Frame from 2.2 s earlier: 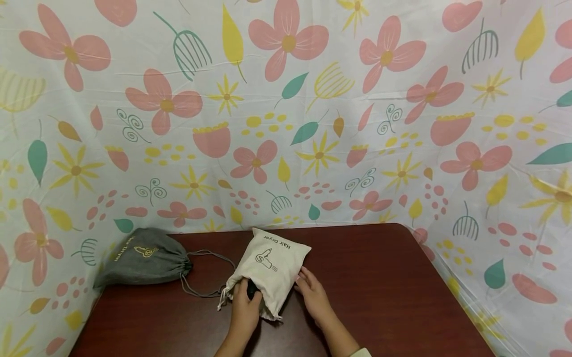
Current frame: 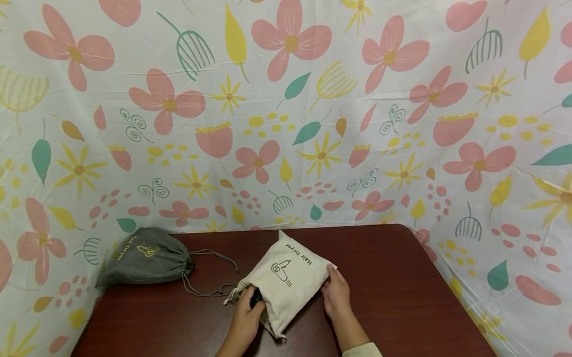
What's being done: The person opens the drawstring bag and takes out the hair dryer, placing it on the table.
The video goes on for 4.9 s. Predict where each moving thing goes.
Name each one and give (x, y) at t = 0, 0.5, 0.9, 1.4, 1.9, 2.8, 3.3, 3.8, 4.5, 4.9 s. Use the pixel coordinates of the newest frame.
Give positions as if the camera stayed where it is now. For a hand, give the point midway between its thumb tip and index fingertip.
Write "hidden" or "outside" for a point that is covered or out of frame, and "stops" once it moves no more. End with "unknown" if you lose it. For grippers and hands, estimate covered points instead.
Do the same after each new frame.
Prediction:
cream drawstring bag: (287, 278) (291, 276) (294, 275) (297, 274) (301, 273) stops
right hand: (336, 263) (342, 262) (346, 260) (349, 261) (355, 259) (358, 258) (350, 255) stops

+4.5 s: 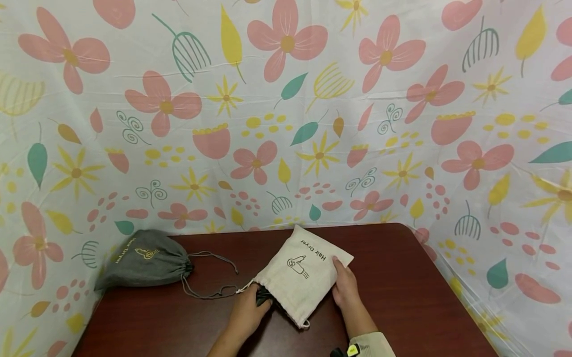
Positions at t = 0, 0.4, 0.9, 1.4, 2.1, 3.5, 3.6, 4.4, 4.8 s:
cream drawstring bag: (301, 272) (302, 271) (306, 269) (309, 268) (314, 266) (319, 265) stops
dark green hair dryer: (264, 296) (265, 296) (268, 297) (270, 296) (272, 294) (274, 292) (274, 292) (278, 292) (282, 294)
right hand: (342, 256) (345, 255) (350, 252) (352, 252) (357, 251) (363, 248) stops

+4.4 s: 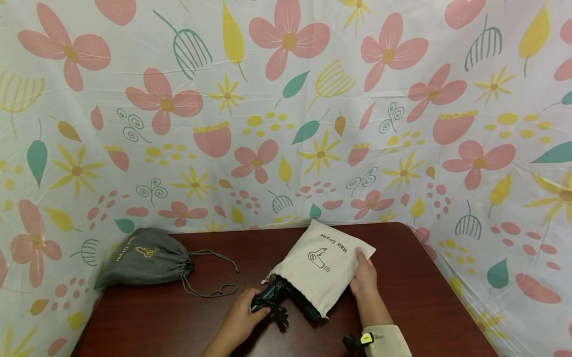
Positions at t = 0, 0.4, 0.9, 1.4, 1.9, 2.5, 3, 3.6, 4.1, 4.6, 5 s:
dark green hair dryer: (279, 291) (283, 293) (285, 295) (287, 295) (289, 297) (291, 300) (291, 301) (286, 302) (280, 297) (274, 285) (268, 273)
left hand: (278, 303) (278, 305) (276, 306) (276, 307) (276, 309) (276, 313) (273, 314) (266, 316) (257, 312) (254, 304) (251, 297)
right hand: (366, 246) (367, 246) (368, 246) (368, 245) (369, 245) (368, 244) (372, 244) (376, 247) (386, 247) (386, 246) (363, 251)

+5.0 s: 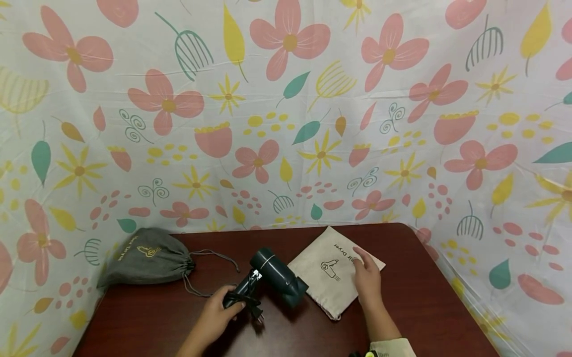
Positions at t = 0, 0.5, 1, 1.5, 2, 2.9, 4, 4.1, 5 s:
cream drawstring bag: (333, 270) (336, 268) (335, 267) (337, 267) (345, 266) (362, 266) (371, 266) (373, 265) (378, 260)
dark green hair dryer: (269, 273) (262, 261) (255, 254) (252, 253) (252, 254) (256, 257) (255, 255) (253, 254) (251, 247)
left hand: (252, 296) (251, 287) (249, 282) (247, 281) (248, 281) (252, 281) (253, 276) (253, 275) (253, 267)
right hand: (364, 252) (331, 268) (319, 281) (322, 287) (336, 287) (361, 283) (369, 281) (370, 281) (377, 277)

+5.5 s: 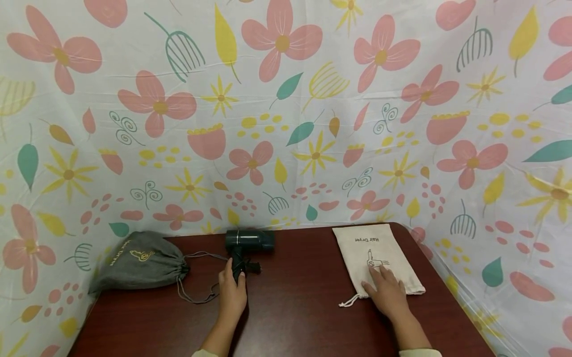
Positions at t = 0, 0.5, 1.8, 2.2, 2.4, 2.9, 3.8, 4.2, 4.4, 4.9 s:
left hand: (246, 265) (246, 264) (245, 261) (244, 261) (243, 262) (234, 262) (220, 256) (211, 256) (208, 256) (199, 257)

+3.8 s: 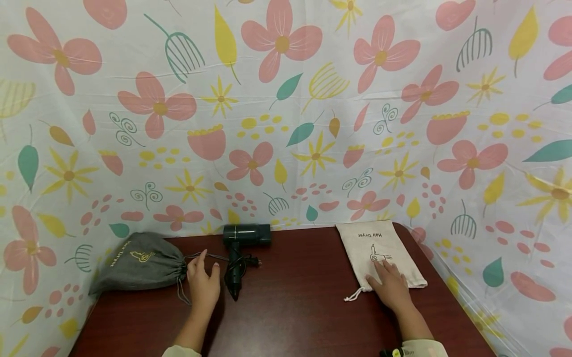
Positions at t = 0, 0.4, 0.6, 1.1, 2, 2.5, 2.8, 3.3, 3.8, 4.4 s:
left hand: (220, 257) (211, 256) (208, 256) (200, 258) (195, 265) (194, 269) (193, 269) (192, 270) (187, 268) (182, 266)
right hand: (379, 269) (378, 268) (377, 268) (375, 269) (364, 271) (361, 272) (360, 272) (359, 273) stops

